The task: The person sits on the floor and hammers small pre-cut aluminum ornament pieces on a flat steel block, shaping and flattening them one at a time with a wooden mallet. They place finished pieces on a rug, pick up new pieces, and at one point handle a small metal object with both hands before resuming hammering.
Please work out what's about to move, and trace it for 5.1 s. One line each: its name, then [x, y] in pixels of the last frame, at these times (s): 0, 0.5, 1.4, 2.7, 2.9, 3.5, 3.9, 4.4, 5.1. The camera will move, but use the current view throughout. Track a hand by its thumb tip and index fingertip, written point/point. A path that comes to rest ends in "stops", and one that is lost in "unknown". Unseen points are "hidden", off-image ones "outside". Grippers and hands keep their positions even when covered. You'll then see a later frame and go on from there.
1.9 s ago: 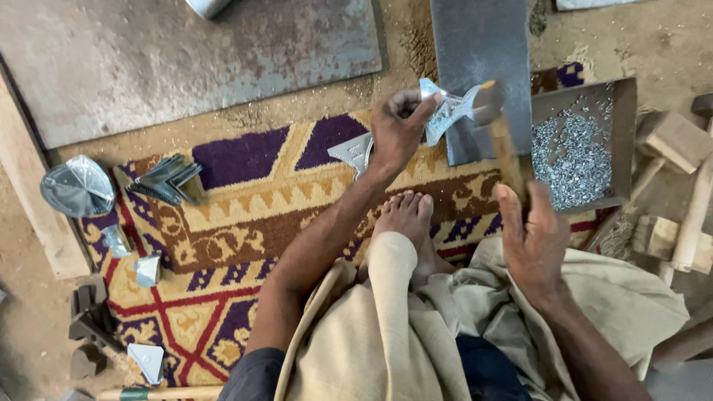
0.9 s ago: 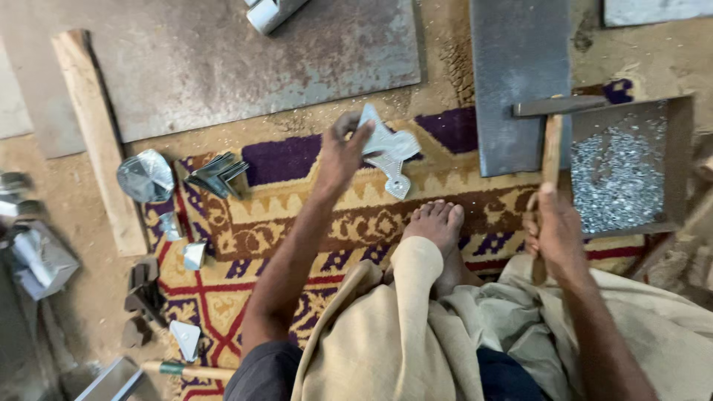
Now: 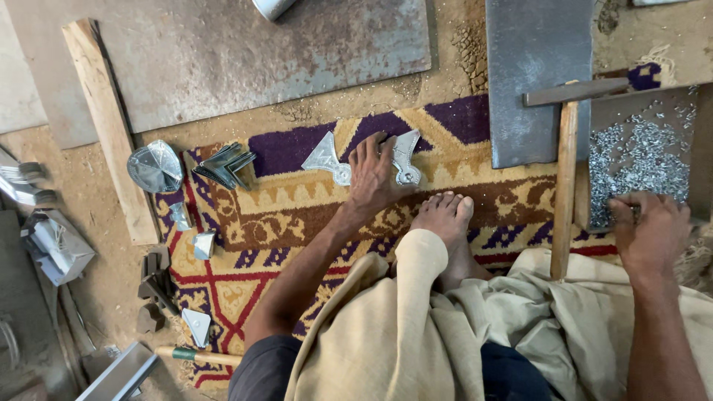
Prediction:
wooden-handled metal hammer: [566, 156] [566, 156] [566, 151] [579, 175] [557, 176] outside [569, 171] [565, 167] [565, 167]
embossed aluminum ornament piece: [404, 155] [401, 154] [477, 121] [500, 125] [499, 127] [500, 121] [491, 116] [459, 97] [460, 89]
left hand: [416, 193]/[391, 135] [402, 162]/[398, 145] [455, 119]/[457, 125] [485, 121]/[480, 133] [485, 119]/[478, 134] [486, 113]/[479, 123] [470, 108]/[462, 127] [431, 95]/[434, 108] [432, 92]/[440, 98]
right hand: [605, 204]/[621, 202] [624, 208]/[639, 197] [548, 177]/[600, 158] [579, 209]/[563, 222] [561, 210]/[559, 224] [621, 227]/[602, 225] [557, 200]/[540, 232] [651, 157]/[660, 150] [578, 133]/[602, 116]

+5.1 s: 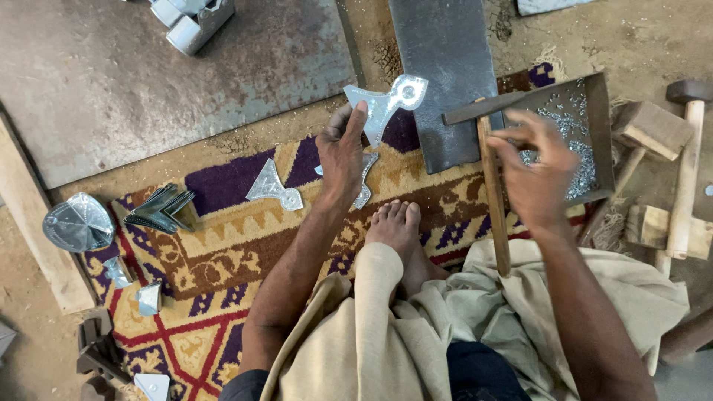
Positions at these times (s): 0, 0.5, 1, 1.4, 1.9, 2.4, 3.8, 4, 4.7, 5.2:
wooden-handled metal hammer: [491, 169] [491, 169] [522, 174] [505, 163] [483, 151] [486, 150] [487, 153] [487, 153] [487, 153] [523, 157]
embossed aluminum ornament piece: [383, 106] [394, 102] [430, 108] [429, 111] [427, 111] [428, 110] [277, 199] stops
embossed aluminum ornament piece: [363, 173] [363, 173] [363, 173] [363, 173] [363, 173] [363, 173] [356, 173] [349, 169] [382, 145] [420, 134]
left hand: [360, 110]/[369, 115] [370, 106]/[377, 104] [407, 110]/[406, 109] [409, 109]/[405, 109] [412, 107]/[410, 110] [412, 105]/[407, 108] [365, 197]/[347, 160] [352, 168]/[347, 160] [368, 138]/[370, 140] [404, 127]/[402, 135]
right hand: [495, 132]/[511, 115] [457, 156]/[507, 121] [517, 206]/[510, 228] [507, 198]/[498, 217] [476, 183]/[484, 190] [489, 186]/[488, 179] [550, 189]/[552, 187] [557, 195]/[568, 178] [447, 136]/[482, 88] [516, 185]/[513, 205]

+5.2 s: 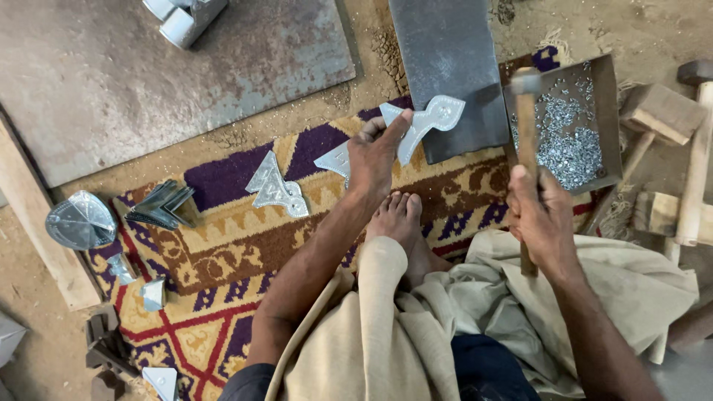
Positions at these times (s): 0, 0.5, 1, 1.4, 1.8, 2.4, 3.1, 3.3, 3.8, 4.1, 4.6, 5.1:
wooden-handled metal hammer: [527, 145] [522, 163] [499, 157] [553, 150] [492, 166] [498, 156] stops
embossed aluminum ornament piece: [420, 123] [430, 125] [429, 125] [426, 120] [421, 120] [389, 107] [382, 107] [381, 110] [388, 109] [386, 108] [394, 98] [426, 97]
left hand: [404, 116]/[402, 124] [417, 115]/[412, 127] [417, 116]/[412, 128] [414, 112]/[412, 123] [407, 111]/[406, 121] [364, 106]/[375, 117] [363, 105]/[373, 113] [361, 107]/[368, 106] [368, 108]/[374, 112] [367, 108]/[373, 112] [369, 97]/[372, 92] [400, 94]/[400, 95]
right hand: [520, 174]/[517, 194] [526, 191]/[516, 217] [505, 194]/[498, 193] [533, 193]/[517, 199] [491, 191]/[488, 213] [540, 180]/[547, 177] [539, 179]/[543, 171] [536, 177]/[549, 175] [549, 178]/[558, 179] [564, 173]/[567, 179] [441, 113]/[449, 103] [488, 191]/[504, 184]

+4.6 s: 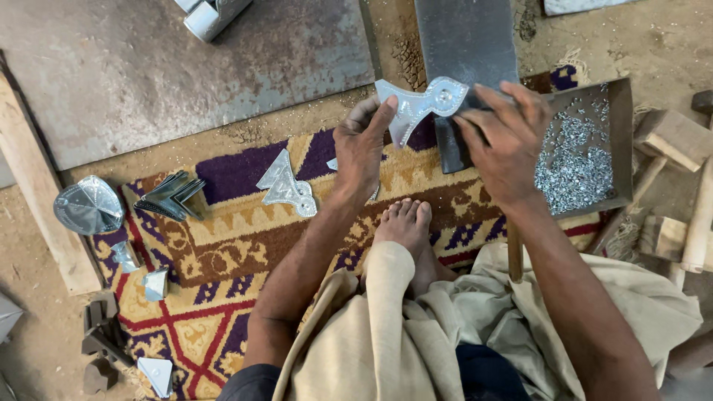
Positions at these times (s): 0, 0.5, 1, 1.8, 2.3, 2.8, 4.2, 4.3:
wooden-handled metal hammer: [514, 239] [514, 168] [522, 170] [497, 155] [630, 187] [510, 152] [507, 161] [507, 161]
embossed aluminum ornament piece: [417, 106] [447, 107] [451, 112] [446, 114] [450, 112] [388, 130] [272, 204] [272, 204]
embossed aluminum ornament piece: [333, 165] [333, 165] [333, 165] [333, 165] [333, 165] [333, 165] [346, 163] [361, 158]
left hand: [389, 102]/[392, 98] [419, 102]/[419, 103] [428, 104]/[424, 103] [429, 104]/[425, 107] [428, 104]/[424, 108] [364, 114]/[363, 118] [348, 162]/[337, 157] [350, 152]/[343, 143]
right hand: [459, 123]/[468, 114] [500, 204]/[515, 198] [529, 215]/[516, 235] [502, 192]/[506, 203] [548, 222]/[535, 226] [505, 192]/[492, 219] [574, 199]/[577, 195] [569, 192]/[584, 183]

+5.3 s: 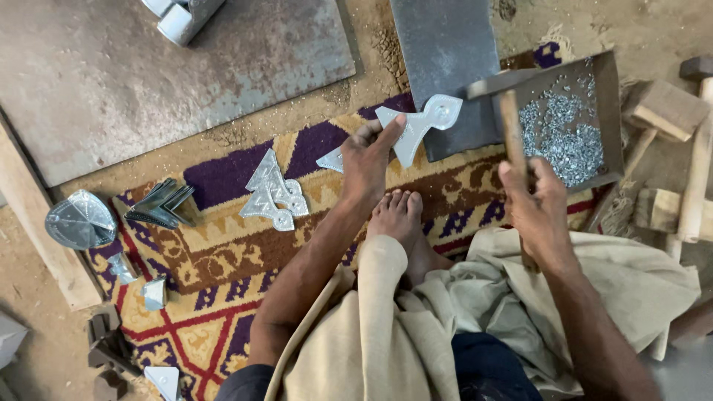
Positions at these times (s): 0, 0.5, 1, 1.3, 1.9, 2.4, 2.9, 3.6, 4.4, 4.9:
wooden-handled metal hammer: [514, 143] [529, 163] [506, 153] [526, 151] [496, 152] [491, 150] [491, 150] [491, 150] [509, 153] [488, 137]
embossed aluminum ornament piece: [416, 125] [431, 124] [429, 123] [425, 121] [405, 108] [392, 106] [387, 105] [391, 98] [427, 99] [420, 103]
left hand: [398, 121]/[399, 125] [412, 120]/[409, 128] [416, 121]/[413, 132] [411, 115]/[408, 121] [379, 104]/[383, 112] [366, 107]/[373, 112] [367, 106]/[371, 117] [369, 98]/[375, 97] [407, 94]/[405, 96] [406, 96]/[406, 97]
right hand: [506, 169]/[509, 179] [533, 196]/[519, 217] [506, 186]/[514, 194] [518, 188]/[510, 198] [490, 177]/[477, 202] [540, 172]/[543, 166] [565, 164]/[569, 160] [441, 137]/[488, 88] [521, 191]/[506, 211] [490, 167]/[499, 170]

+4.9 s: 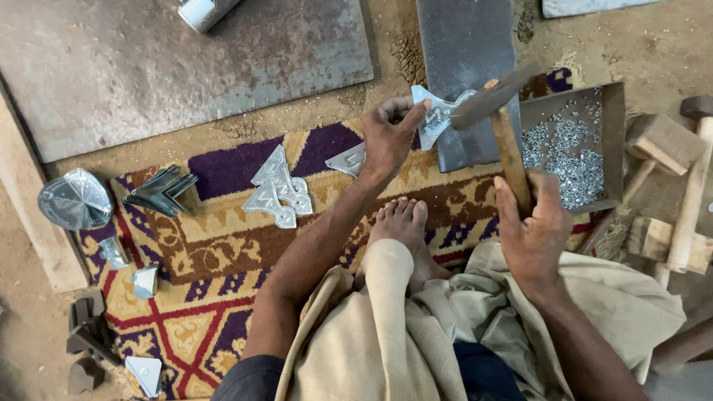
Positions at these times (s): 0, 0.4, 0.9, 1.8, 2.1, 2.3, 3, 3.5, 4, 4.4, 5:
wooden-handled metal hammer: [508, 154] [613, 195] [502, 157] [501, 164] stops
embossed aluminum ornament piece: [438, 115] [445, 113] [387, 136] [278, 193] stops
embossed aluminum ornament piece: [348, 162] [348, 162] [348, 162] [348, 162] [348, 162] [348, 162] [371, 175] [396, 179] [473, 184] [443, 182] [433, 183]
left hand: [422, 106]/[421, 107] [424, 105]/[420, 111] [366, 125]/[364, 122] [371, 200]/[345, 149] [375, 201]/[339, 153] [371, 203]/[334, 154] [409, 215]/[411, 192] [352, 188]/[341, 159] [404, 201]/[404, 178] [405, 201]/[411, 182] [398, 199]/[403, 181]
right hand: [501, 183]/[509, 187] [534, 201]/[528, 207] [498, 182]/[486, 203] [561, 198]/[567, 200] [552, 200]/[556, 200] [558, 206]/[568, 197] [552, 183]/[569, 165] [463, 151]/[473, 117] [391, 215]/[417, 163] [403, 217]/[410, 177] [402, 219]/[402, 182]

